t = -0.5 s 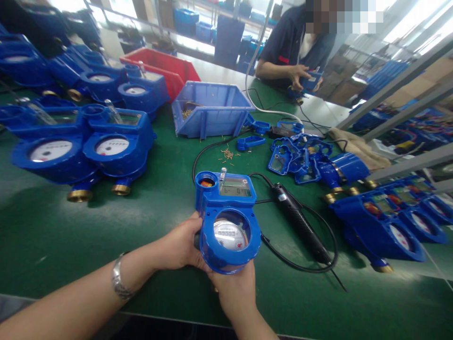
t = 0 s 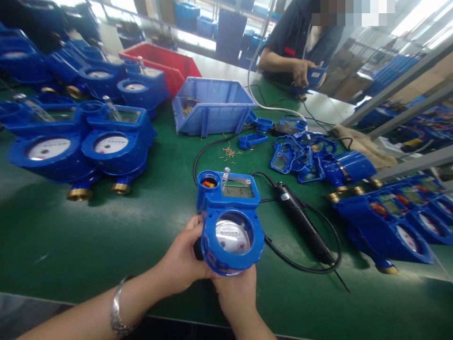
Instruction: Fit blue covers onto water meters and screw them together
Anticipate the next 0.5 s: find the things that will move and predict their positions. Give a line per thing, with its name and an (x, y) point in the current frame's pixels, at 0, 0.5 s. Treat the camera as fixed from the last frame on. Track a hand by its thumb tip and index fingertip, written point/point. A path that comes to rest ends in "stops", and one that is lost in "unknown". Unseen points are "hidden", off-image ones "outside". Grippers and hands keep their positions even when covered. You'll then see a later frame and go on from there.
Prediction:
blue water meter with cover: (230, 225) (227, 236)
left hand: (227, 269)/(227, 232) (196, 225)/(192, 207)

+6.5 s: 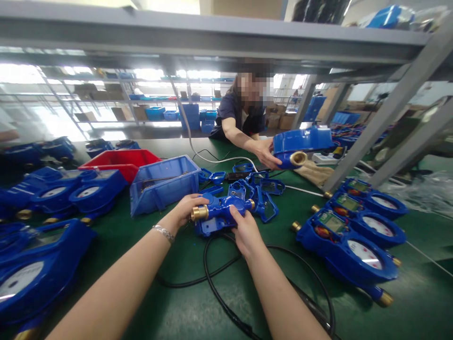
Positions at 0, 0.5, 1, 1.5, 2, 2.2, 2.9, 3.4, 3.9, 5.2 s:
blue water meter with cover: (221, 214) (192, 240) (167, 292) (161, 303) (150, 299) (148, 309) (139, 315) (138, 308) (141, 289) (144, 284)
left hand: (208, 195)/(210, 196) (174, 233)/(172, 225) (127, 324)/(136, 302) (139, 292)/(155, 273) (146, 283)/(161, 278) (147, 289)/(163, 282) (128, 301)/(159, 287) (137, 285)/(152, 291) (130, 276)/(143, 279) (137, 276)/(142, 278)
right hand: (230, 203)/(233, 203) (202, 223)/(211, 203) (171, 268)/(175, 237) (168, 277)/(174, 242) (175, 274)/(152, 258) (149, 320)/(139, 318) (144, 315)/(145, 310) (132, 309)/(133, 303) (196, 217)/(200, 213) (170, 250)/(181, 251)

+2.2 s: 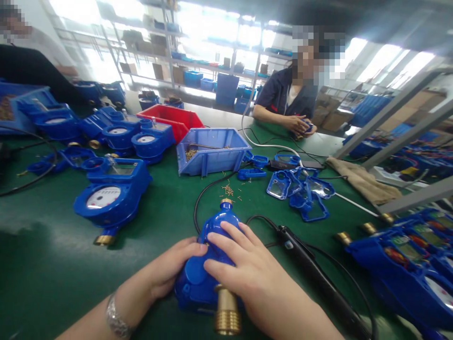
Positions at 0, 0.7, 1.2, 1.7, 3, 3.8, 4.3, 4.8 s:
blue water meter with cover: (211, 264) (206, 267) (202, 260) (201, 244) (203, 241) stops
left hand: (210, 247)/(215, 245) (199, 252)/(215, 248) (203, 241)/(210, 250) (194, 230)/(200, 236) (197, 232)/(200, 234) (195, 232)/(199, 235) (195, 232)/(205, 232) (195, 231)/(199, 233)
right hand: (220, 276)/(207, 270) (216, 270)/(214, 266) (200, 259)/(198, 254) (238, 195)/(241, 193) (231, 220)/(235, 224) (228, 223)/(233, 222) (232, 228)/(231, 215) (235, 214)/(240, 211)

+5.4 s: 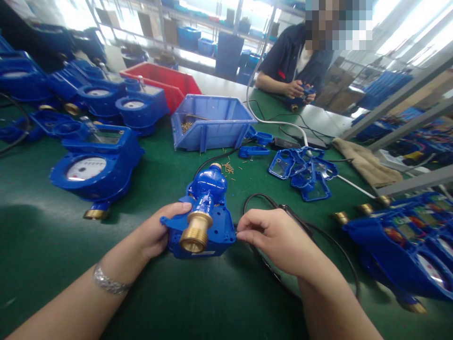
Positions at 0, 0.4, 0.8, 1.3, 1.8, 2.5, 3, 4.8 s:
blue water meter with cover: (203, 215) (202, 216) (204, 216) (204, 216) (206, 219) (204, 218) (207, 224) hidden
blue water meter without cover: (396, 252) (396, 252) (396, 252) (396, 252) (396, 252) (396, 252) (396, 252) (95, 171)
small brass screw: hidden hidden hidden (234, 177) (211, 261) (199, 256) hidden hidden
left hand: (195, 209)/(200, 212) (196, 208)/(202, 212) (195, 207)/(199, 209) (137, 161)/(157, 168) (205, 212)/(208, 217) (201, 211)/(205, 215) (201, 218)/(208, 216) outside
right hand: (239, 234)/(239, 238) (231, 239)/(231, 246) (240, 187)/(239, 186) (232, 174)/(232, 177) (215, 252)/(216, 255) (197, 246)/(204, 246) outside (59, 144)/(74, 142)

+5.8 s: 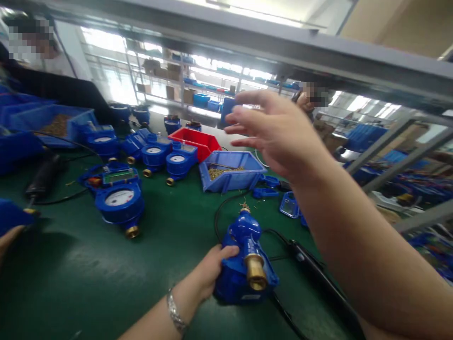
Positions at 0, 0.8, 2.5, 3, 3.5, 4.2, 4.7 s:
blue water meter with cover: (244, 263) (282, 264) (279, 248) (274, 249) (283, 256) (273, 257) (274, 257)
black electric screwdriver: (322, 281) (326, 267) (305, 207) (304, 208) (366, 236) (344, 239) (339, 243)
left hand: (231, 242)/(237, 244) (247, 251)/(247, 259) (247, 255)/(244, 251) (246, 256)/(241, 249) (250, 260)/(252, 259) (247, 259)/(245, 252) (249, 260)/(244, 251)
right hand: (229, 111)/(229, 101) (336, 284)/(334, 259) (277, 215)/(284, 206) (277, 217)/(283, 207) (346, 227)/(363, 209) (307, 248)/(316, 235) (309, 254)/(317, 238)

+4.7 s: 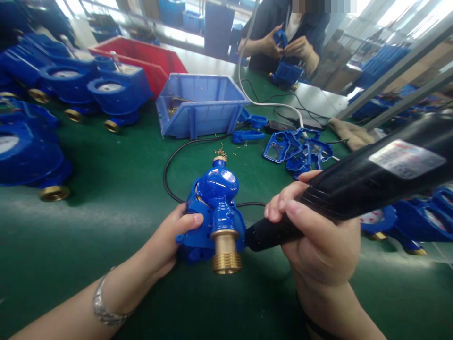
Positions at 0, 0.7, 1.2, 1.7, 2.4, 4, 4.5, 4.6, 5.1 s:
black electric screwdriver: (347, 184) hidden (303, 252) (289, 229) (255, 174) (303, 156) (295, 155) (294, 155) hidden
small brass screw: hidden hidden hidden hidden hidden hidden (204, 203) (207, 204) (212, 209)
left hand: (206, 214)/(210, 201) (203, 212)/(215, 205) (202, 219)/(215, 204) (203, 217)/(214, 203) (206, 215)/(211, 203) (214, 140)/(213, 141) (202, 197)/(198, 206) (204, 200)/(201, 211) (207, 207)/(201, 217)
right hand: (285, 203)/(304, 179) (283, 283)/(259, 228) (273, 290)/(254, 249) unknown

